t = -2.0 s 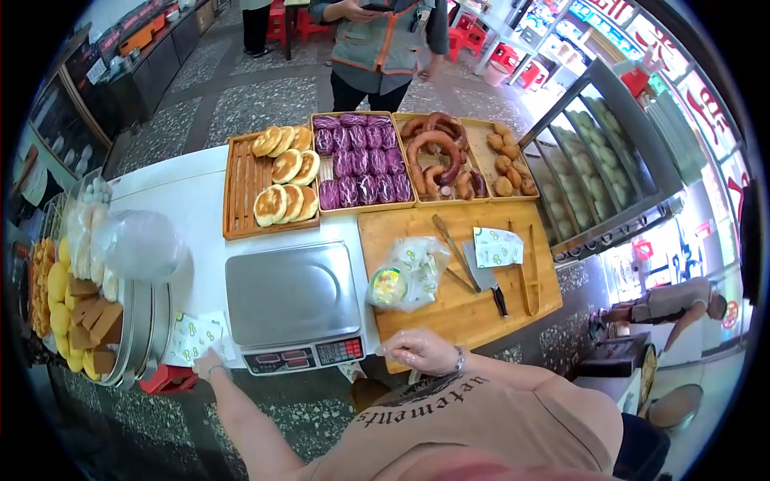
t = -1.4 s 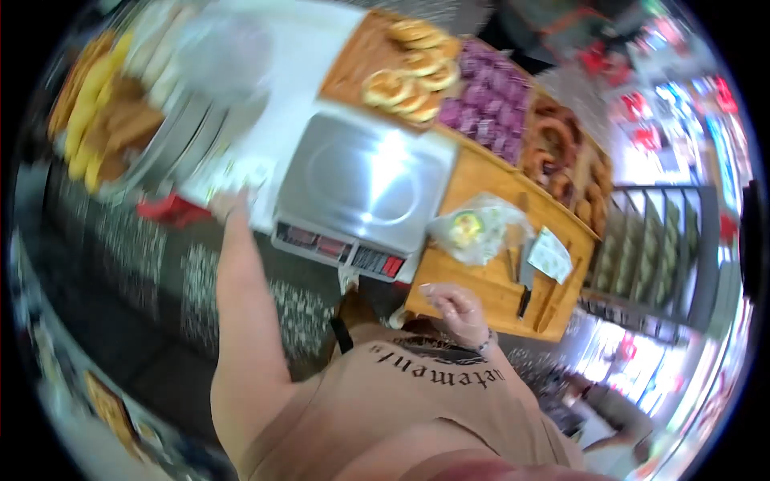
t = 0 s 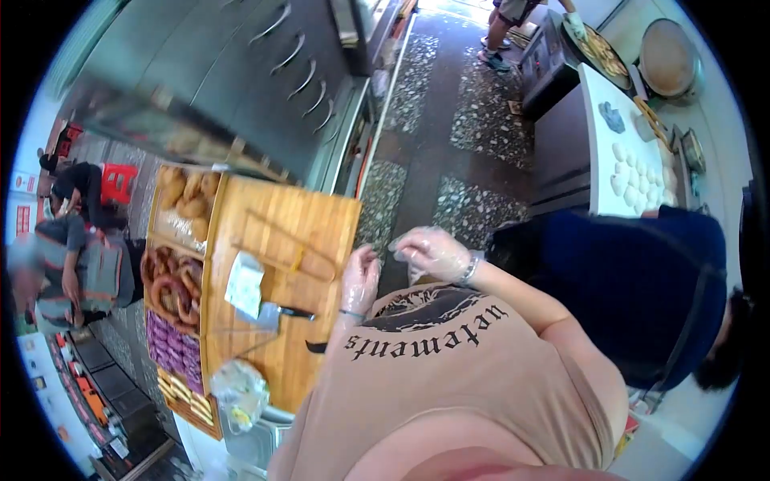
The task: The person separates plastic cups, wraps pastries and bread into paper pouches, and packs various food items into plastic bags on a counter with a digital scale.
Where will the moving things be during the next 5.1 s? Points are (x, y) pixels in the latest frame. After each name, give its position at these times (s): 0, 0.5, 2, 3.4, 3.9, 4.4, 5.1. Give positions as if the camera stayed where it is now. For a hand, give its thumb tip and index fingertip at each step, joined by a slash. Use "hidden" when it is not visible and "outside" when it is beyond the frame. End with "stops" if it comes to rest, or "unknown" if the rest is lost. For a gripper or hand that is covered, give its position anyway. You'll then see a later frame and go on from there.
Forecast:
left hand: (370, 263)/(364, 250) (404, 67)/(401, 66) outside outside outside outside outside
right hand: (403, 255)/(399, 252) (477, 48)/(475, 49) outside outside outside outside outside

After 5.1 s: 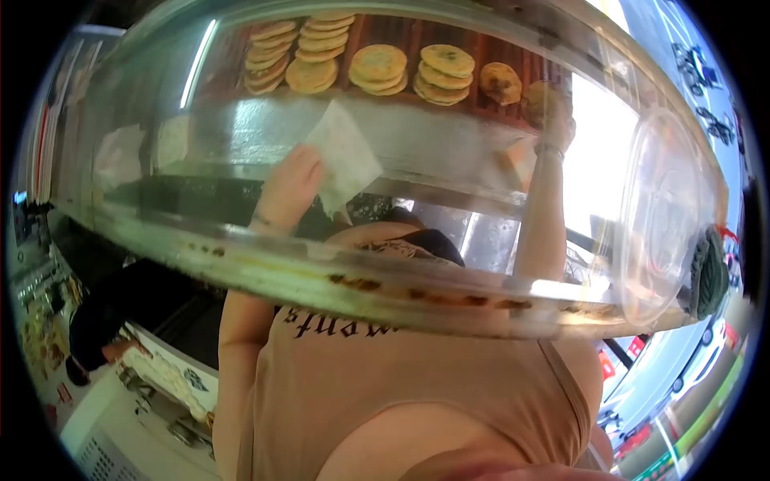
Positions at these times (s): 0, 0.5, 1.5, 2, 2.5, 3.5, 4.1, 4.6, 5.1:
white and green paper pouch: (343, 156) (332, 149) (174, 163) hidden hidden hidden (142, 163) stops
white and green paper pouch: (174, 141) (174, 141) (174, 141) (176, 142) (178, 144) (168, 200) (163, 175) (176, 192) (170, 186)
browned round flatbread: (541, 105) (401, 149) hidden hidden hidden hidden hidden hidden hidden
golden round flatbread: (378, 63) (378, 63) (378, 63) (378, 63) (378, 63) (378, 63) (378, 63) (378, 63) (328, 68)
left hand: (318, 168)/(317, 161) (355, 166)/(358, 156) (206, 154)/(205, 147) (181, 146)/(182, 142) (179, 149)/(180, 146) (181, 147)/(184, 137) (166, 165)/(175, 165) (167, 184)/(172, 182) (160, 183)/(161, 178)
right hand: (537, 104)/(526, 100) (384, 150)/(385, 138) (206, 156)/(209, 138) (219, 145)/(229, 128) (224, 189)/(234, 173) (173, 183)/(170, 172) (179, 184)/(180, 178) (299, 91)/(316, 95) (309, 59)/(318, 62)

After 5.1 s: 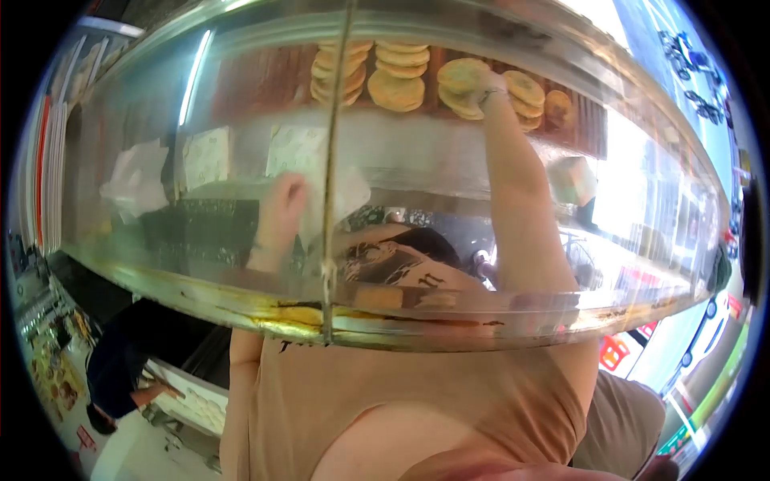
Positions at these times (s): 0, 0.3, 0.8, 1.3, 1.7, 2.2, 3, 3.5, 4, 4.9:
white and green paper pouch: (295, 150) (295, 150) (295, 150) (295, 150) hidden hidden hidden (304, 154) (157, 279) (86, 258)
white and green paper pouch: (333, 196) (325, 162) (347, 170) (329, 180) hidden hidden hidden (268, 200) (142, 302) (81, 269)
golden round flatbread: (463, 76) (393, 120) (369, 181) (310, 176) hidden hidden hidden hidden hidden hidden
left hand: (302, 190)/(301, 183) (310, 149)/(312, 139) (363, 156)/(370, 145) (311, 155)/(321, 145) (307, 175)/(315, 161) (282, 157)/(275, 138) (327, 170)/(324, 157) (264, 207)/(266, 195) (148, 318)/(148, 318) (79, 280)/(80, 276)
right hand: (477, 66)/(478, 71) (446, 103)/(441, 100) (378, 149)/(372, 146) (396, 158)/(378, 148) (340, 187)/(329, 160) (305, 159)/(299, 148) (358, 163)/(363, 152) (305, 167)/(308, 156) (155, 293)/(157, 284) (83, 273)/(88, 275)

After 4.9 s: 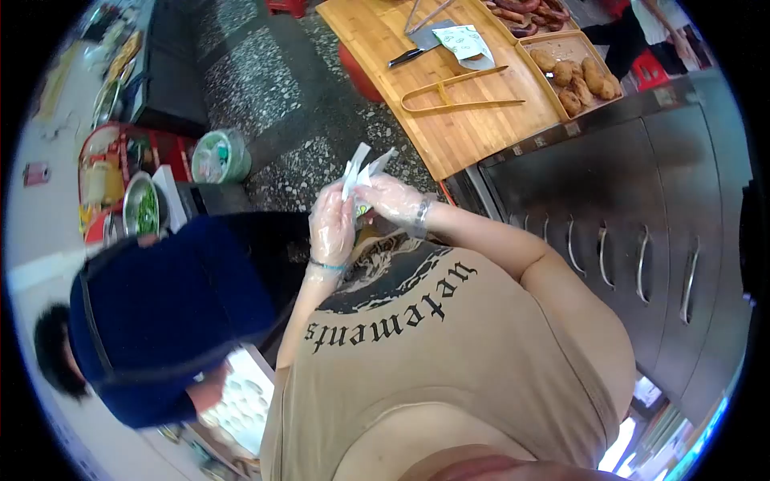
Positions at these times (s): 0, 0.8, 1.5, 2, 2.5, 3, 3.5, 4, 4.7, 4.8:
white and green paper pouch: (377, 166) (415, 30) (428, 23) (451, 32) (459, 50) stops
white and green paper pouch: (355, 171) (389, 10) (412, 30) (434, 38) (447, 55) stops
filled patterned paper pouch: (464, 46) (464, 46) (466, 43) (478, 33) (473, 24) stops
left hand: (347, 198)/(349, 188) (379, 23)/(385, 16) (428, 22)/(444, 19) (466, 24)/(485, 31) (362, 28)/(380, 12) outside outside unknown
right hand: (356, 190)/(351, 197) (410, 37)/(406, 44) (419, 41)/(417, 48) (441, 50)/(439, 54) (462, 70)/(466, 82) outside outside outside outside outside

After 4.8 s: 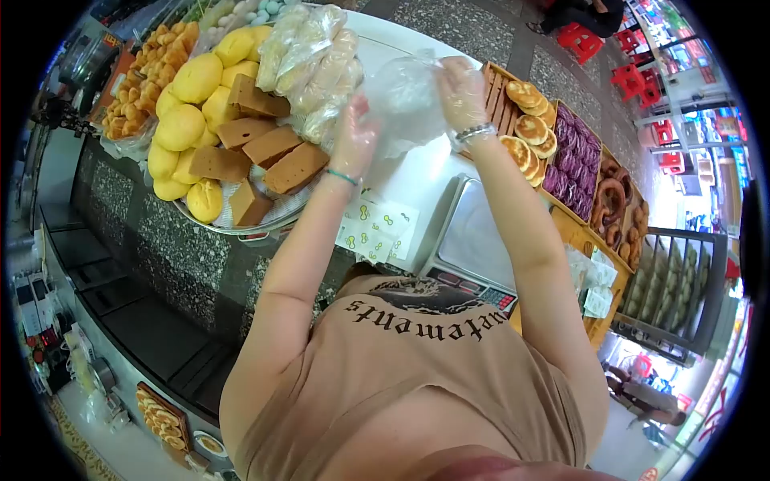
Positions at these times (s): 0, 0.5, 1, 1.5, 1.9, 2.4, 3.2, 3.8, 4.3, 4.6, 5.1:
white and green paper pouch: (596, 305) (596, 305) (596, 305) (596, 305) (596, 305) (596, 305) (596, 305) (597, 305) (604, 311) (597, 316) (617, 329)
clear plastic bag: (403, 102) (445, 77) (570, 183) (539, 336) (576, 374) (592, 344) (574, 331) (578, 336) (576, 339) (586, 336) (593, 333)
left hand: (379, 119)/(362, 97) (392, 128)/(384, 113) (459, 140)/(450, 97) (575, 339)/(570, 331) (578, 401)/(579, 395) (601, 329)/(593, 323) (580, 344)/(579, 329) (584, 351)/(579, 339) (582, 352)/(577, 340) (591, 347)/(589, 336) (601, 356)/(600, 350)
right hand: (431, 77)/(433, 75) (503, 54)/(498, 56) (612, 224)/(608, 216) (574, 344)/(575, 340) (579, 387)/(589, 385) (601, 376)/(602, 371) (591, 336)/(604, 325) (600, 312)/(592, 310) (614, 312)/(614, 305) (610, 311)/(615, 305) (610, 316)/(611, 313)

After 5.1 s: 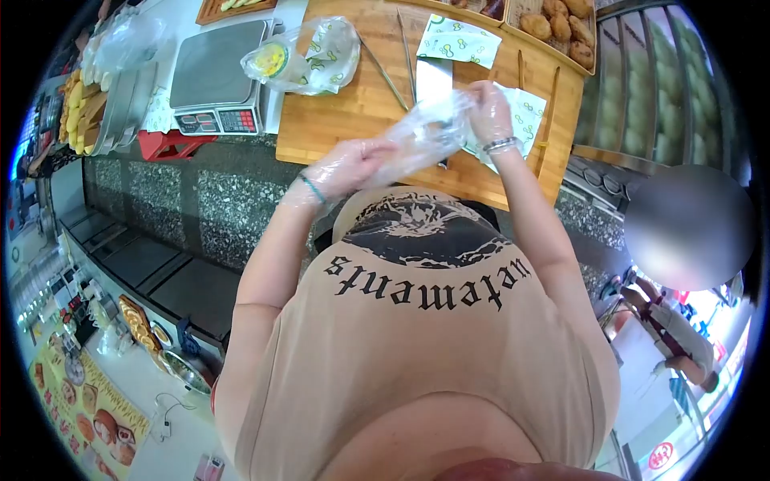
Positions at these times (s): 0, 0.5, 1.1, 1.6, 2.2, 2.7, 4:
white and green paper pouch: (510, 124) (510, 124) (510, 124) (510, 124) (510, 124) (510, 124) (469, 229)
white and green paper pouch: (507, 130) (507, 130) (507, 130) (507, 130) (495, 127) (508, 117) (478, 189)
clear plastic bag: (423, 135) (390, 132) (423, 129) (406, 129) (391, 141) (401, 151) (493, 130)
left hand: (384, 164)/(396, 155) (366, 127)/(346, 109) (374, 139)/(387, 129) (373, 133)/(361, 101) (370, 148)/(351, 129) (371, 156)/(356, 141) (465, 162)/(476, 144)
right hand: (468, 98)/(473, 93) (450, 119)/(446, 119) (473, 109)/(468, 109) (453, 119)/(456, 108) (512, 129)/(522, 127) (523, 140)/(528, 131) (531, 176)/(537, 142)

